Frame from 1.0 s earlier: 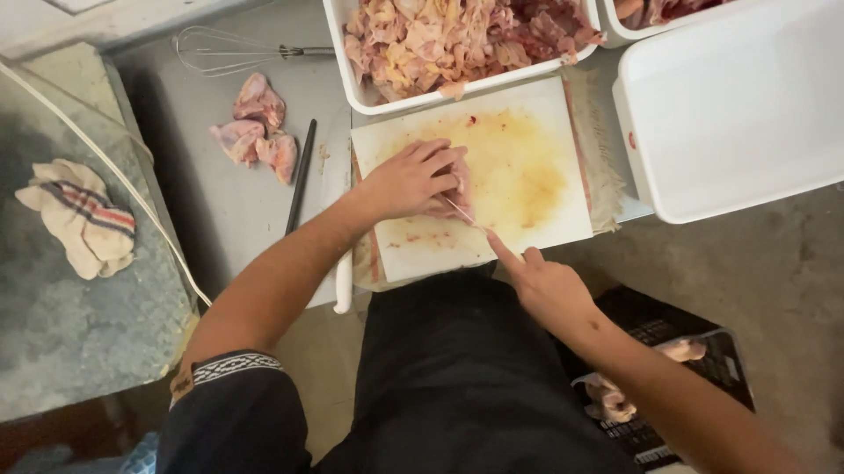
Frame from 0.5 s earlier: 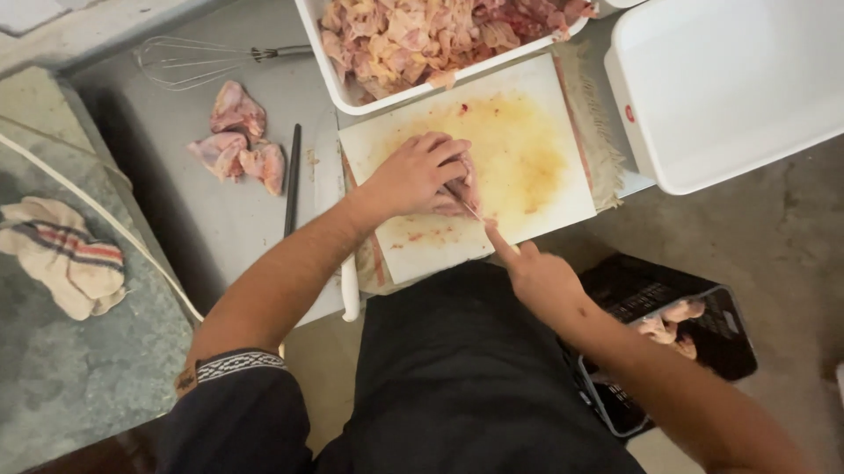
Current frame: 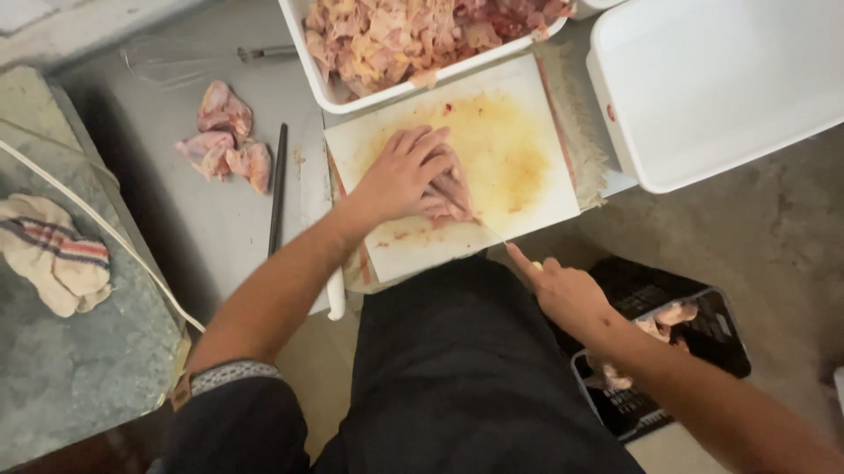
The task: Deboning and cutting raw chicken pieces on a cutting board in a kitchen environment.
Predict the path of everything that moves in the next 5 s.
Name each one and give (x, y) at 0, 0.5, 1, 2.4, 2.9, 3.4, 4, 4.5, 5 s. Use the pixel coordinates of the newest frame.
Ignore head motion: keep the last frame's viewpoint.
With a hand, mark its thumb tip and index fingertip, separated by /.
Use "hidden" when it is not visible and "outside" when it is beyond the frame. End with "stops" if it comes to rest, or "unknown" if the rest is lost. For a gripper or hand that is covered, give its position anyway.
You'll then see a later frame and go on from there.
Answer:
boning knife with cream handle: (505, 244) (551, 242) (552, 223) (456, 189) (489, 224) (557, 197) (470, 226) (439, 214) hidden
raw skinless chicken leg piece: (446, 183) (438, 182) (449, 168) (437, 175) (437, 179) (437, 187) (430, 185) stops
left hand: (442, 207)/(452, 162) (446, 177)/(418, 164) (449, 200)/(423, 143) (448, 194)/(435, 169) (431, 188)/(423, 179) (436, 201)/(428, 180) (442, 204)/(426, 184) (437, 205)/(421, 182) (429, 199)/(419, 180)
right hand: (542, 281)/(511, 245) (562, 279)/(559, 233) (572, 258)/(569, 227) (455, 204)/(457, 231) (489, 243)/(501, 271) (557, 221)/(570, 212) (458, 249)/(475, 234) (418, 230)/(439, 213) (457, 221)/(454, 199)

